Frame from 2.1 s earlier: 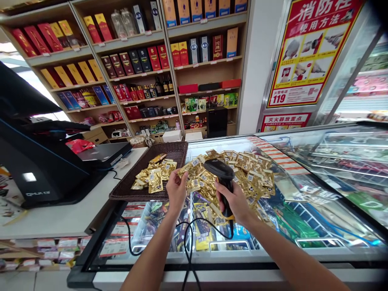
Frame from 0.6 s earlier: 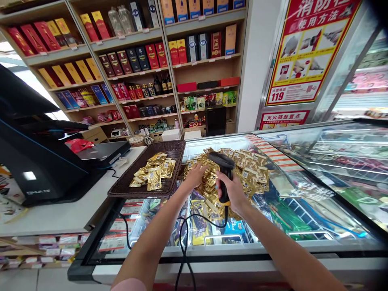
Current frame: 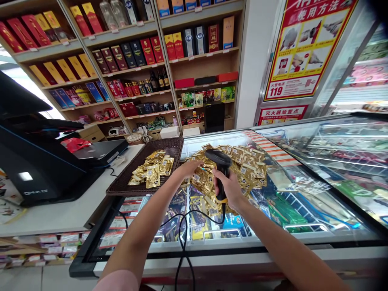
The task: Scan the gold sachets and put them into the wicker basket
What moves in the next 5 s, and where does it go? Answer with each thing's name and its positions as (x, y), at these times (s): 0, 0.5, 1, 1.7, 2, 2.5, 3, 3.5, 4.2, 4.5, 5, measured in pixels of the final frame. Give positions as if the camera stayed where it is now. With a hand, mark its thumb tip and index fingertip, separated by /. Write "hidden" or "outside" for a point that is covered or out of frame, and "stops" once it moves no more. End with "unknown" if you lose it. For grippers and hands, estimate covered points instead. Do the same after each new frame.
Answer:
black barcode scanner: (221, 167) (210, 174) (205, 179) (211, 174) (211, 173) (211, 174) (210, 174) (211, 174) (204, 181) (206, 179) (210, 172)
gold sachet: hidden hidden hidden hidden hidden hidden (199, 179) (199, 180) (175, 163) (174, 162) hidden
left hand: (196, 174)/(202, 168) (178, 164)/(176, 161) (175, 164)/(173, 162) (183, 171)/(185, 168) unknown
right hand: (212, 169)/(215, 172) (204, 180)/(207, 184) (200, 188)/(204, 189) (204, 178)/(208, 183) (203, 178)/(208, 183) (204, 179)/(208, 182) (204, 179)/(209, 183) (204, 179)/(209, 183) (198, 191)/(202, 192) (199, 188)/(204, 190) (204, 178)/(208, 182)

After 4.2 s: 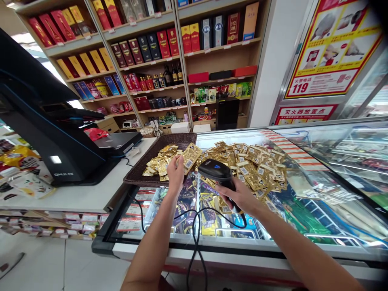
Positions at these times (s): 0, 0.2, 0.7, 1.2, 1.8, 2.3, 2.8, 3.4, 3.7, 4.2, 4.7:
black barcode scanner: (221, 177) (223, 175) (228, 168) (231, 167) (233, 165) (224, 172) (233, 166) (237, 163) (237, 163) (222, 175) (224, 175)
gold sachet: hidden hidden hidden hidden hidden hidden hidden (219, 178) (206, 163) (190, 157) (184, 154)
left hand: (183, 158)/(184, 159) (181, 153)/(182, 156) (210, 163)/(213, 163) unknown
right hand: (215, 186)/(218, 188) (217, 184)/(220, 185) (221, 174)/(224, 179) (223, 172)/(225, 176) (226, 172)/(226, 174) (218, 181)/(220, 183) (225, 171)/(228, 176) (229, 168)/(231, 174) (229, 169)/(230, 175) (216, 186)/(220, 189) (217, 182)/(220, 185)

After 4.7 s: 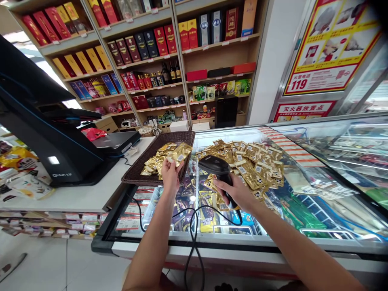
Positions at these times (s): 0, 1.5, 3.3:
black barcode scanner: (219, 173) (222, 168) (227, 165)
left hand: (175, 157)/(173, 157) (189, 140)/(187, 142) (212, 149)/(211, 148)
right hand: (213, 181)/(216, 183) (216, 176)/(219, 179) (220, 174)/(221, 177)

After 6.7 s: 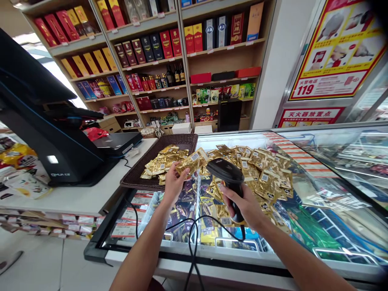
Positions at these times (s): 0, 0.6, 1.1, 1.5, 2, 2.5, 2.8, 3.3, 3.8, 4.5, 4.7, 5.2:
black barcode scanner: (230, 178) (247, 168) (245, 166) (240, 171) (226, 180) (230, 178) (248, 166) (249, 164) (246, 165) (228, 177) (227, 178) (232, 177)
gold sachet: hidden hidden hidden (196, 164) (195, 166) (181, 159) hidden hidden hidden hidden hidden hidden
gold sachet: hidden hidden hidden hidden hidden hidden hidden hidden hidden (197, 157) (198, 160) (186, 158)
left hand: (189, 169)/(183, 165) (193, 152)/(189, 148) unknown
right hand: (221, 188)/(222, 193) (237, 170)/(238, 177) (236, 170)/(236, 175) (230, 177)/(231, 182) (218, 190)/(220, 192) (222, 184)/(224, 189) (239, 169)/(240, 178) (241, 165)/(241, 173) (238, 168)/(239, 176) (221, 188)/(224, 191) (220, 189)/(222, 192) (224, 185)/(224, 189)

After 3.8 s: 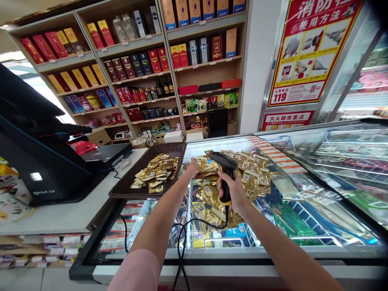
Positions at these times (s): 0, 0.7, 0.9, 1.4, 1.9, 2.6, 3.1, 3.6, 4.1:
black barcode scanner: (226, 168) (210, 180) (209, 181) (213, 179) (230, 170) (223, 171) (213, 180) (214, 177) (228, 171)
gold sachet: hidden (184, 164) (185, 167) (175, 166) hidden hidden hidden hidden hidden
gold sachet: hidden hidden hidden hidden hidden (192, 172) (182, 166) (177, 165) hidden
right hand: (218, 171)/(221, 178) (203, 190)/(207, 193) (202, 192)/(206, 194) (205, 187)/(207, 191) (225, 170)/(222, 173) (216, 175)/(215, 178) (205, 189)/(208, 193) (206, 187)/(208, 191) (222, 172)/(221, 176)

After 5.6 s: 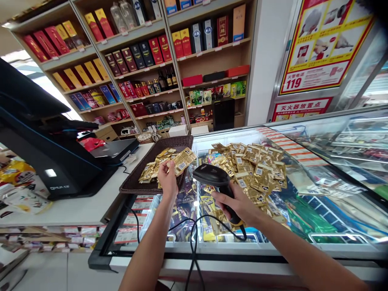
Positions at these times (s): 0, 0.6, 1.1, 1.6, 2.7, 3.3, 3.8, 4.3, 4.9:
black barcode scanner: (217, 181) (221, 178) (239, 164) (239, 163) (218, 182) (217, 182) (239, 166) (242, 162) (231, 169)
gold sachet: hidden hidden hidden (215, 185) (182, 162) (174, 161) hidden hidden hidden
gold sachet: hidden hidden hidden hidden hidden hidden hidden (218, 162) (189, 161)
left hand: (174, 161)/(171, 163) (166, 161)/(166, 164) (217, 178)/(215, 172) (206, 172)/(208, 171) (169, 166)/(171, 162) (161, 167)/(160, 161) (211, 160)/(208, 158) (218, 173)/(212, 161) (182, 163)/(179, 160)
right hand: (212, 194)/(216, 194) (215, 188)/(216, 190) (232, 165)/(232, 171) (232, 166)/(234, 175) (212, 194)/(215, 194) (210, 193)/(212, 194) (229, 170)/(228, 175) (233, 165)/(234, 171) (222, 177)/(224, 184)

